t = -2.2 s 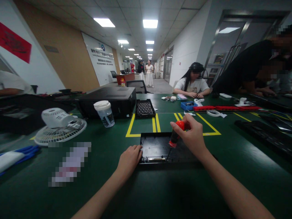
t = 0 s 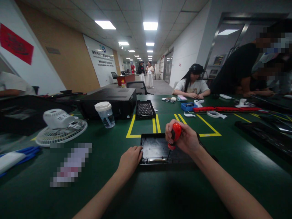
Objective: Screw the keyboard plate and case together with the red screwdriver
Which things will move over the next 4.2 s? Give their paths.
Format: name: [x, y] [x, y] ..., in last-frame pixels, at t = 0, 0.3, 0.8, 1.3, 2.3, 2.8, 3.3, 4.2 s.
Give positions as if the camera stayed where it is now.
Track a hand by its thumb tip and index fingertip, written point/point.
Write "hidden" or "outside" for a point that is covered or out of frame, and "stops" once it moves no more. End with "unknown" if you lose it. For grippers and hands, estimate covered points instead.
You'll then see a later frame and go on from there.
right hand: [178, 122]/[173, 130] [178, 122]/[172, 129] [180, 123]/[171, 128] [180, 125]/[172, 129] [181, 129]/[174, 128] [181, 130]/[175, 129] [180, 132]/[176, 129] [178, 132]/[181, 130]

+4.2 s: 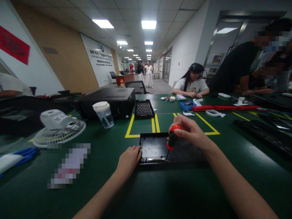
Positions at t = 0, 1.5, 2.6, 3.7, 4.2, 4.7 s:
right hand: [175, 131]/[179, 129] [171, 125]/[180, 127] [169, 126]/[180, 130] [171, 126]/[171, 127] [177, 124]/[172, 132] [177, 125]/[170, 131]

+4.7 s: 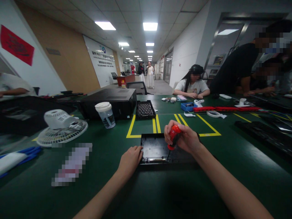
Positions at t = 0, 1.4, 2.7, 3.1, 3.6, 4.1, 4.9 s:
right hand: [179, 126]/[172, 132] [175, 127]/[174, 128] [172, 128]/[177, 130] [171, 126]/[178, 130] [171, 126]/[179, 130] [172, 126]/[182, 132] [168, 129]/[178, 135]

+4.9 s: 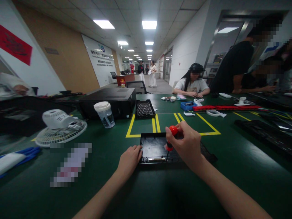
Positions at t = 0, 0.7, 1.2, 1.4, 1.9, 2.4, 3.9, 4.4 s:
red and black screwdriver: [170, 142] [171, 138] [174, 137] [174, 137] [172, 139] stops
right hand: [167, 128]/[176, 134] [168, 126]/[163, 124] [172, 128]/[171, 129] [175, 126]/[174, 130] [177, 123]/[171, 132] [177, 124]/[170, 131] [177, 125]/[174, 127] [178, 127]/[177, 128]

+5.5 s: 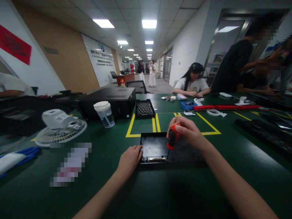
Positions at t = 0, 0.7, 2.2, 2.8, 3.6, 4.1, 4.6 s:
right hand: [175, 126]/[178, 129] [174, 126]/[178, 130] [170, 125]/[181, 131] [171, 124]/[182, 132] [172, 123]/[175, 129] [172, 124]/[167, 123] [179, 120]/[172, 129]

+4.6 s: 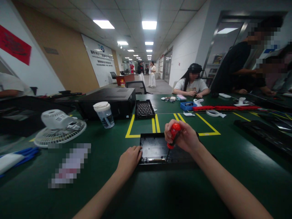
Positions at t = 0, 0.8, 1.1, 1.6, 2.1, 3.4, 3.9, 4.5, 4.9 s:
right hand: [178, 121]/[171, 130] [178, 122]/[172, 129] [179, 122]/[172, 128] [179, 123]/[172, 127] [178, 125]/[173, 127] [174, 127]/[176, 129] [172, 127]/[176, 129] [170, 126]/[177, 129] [170, 125]/[178, 129]

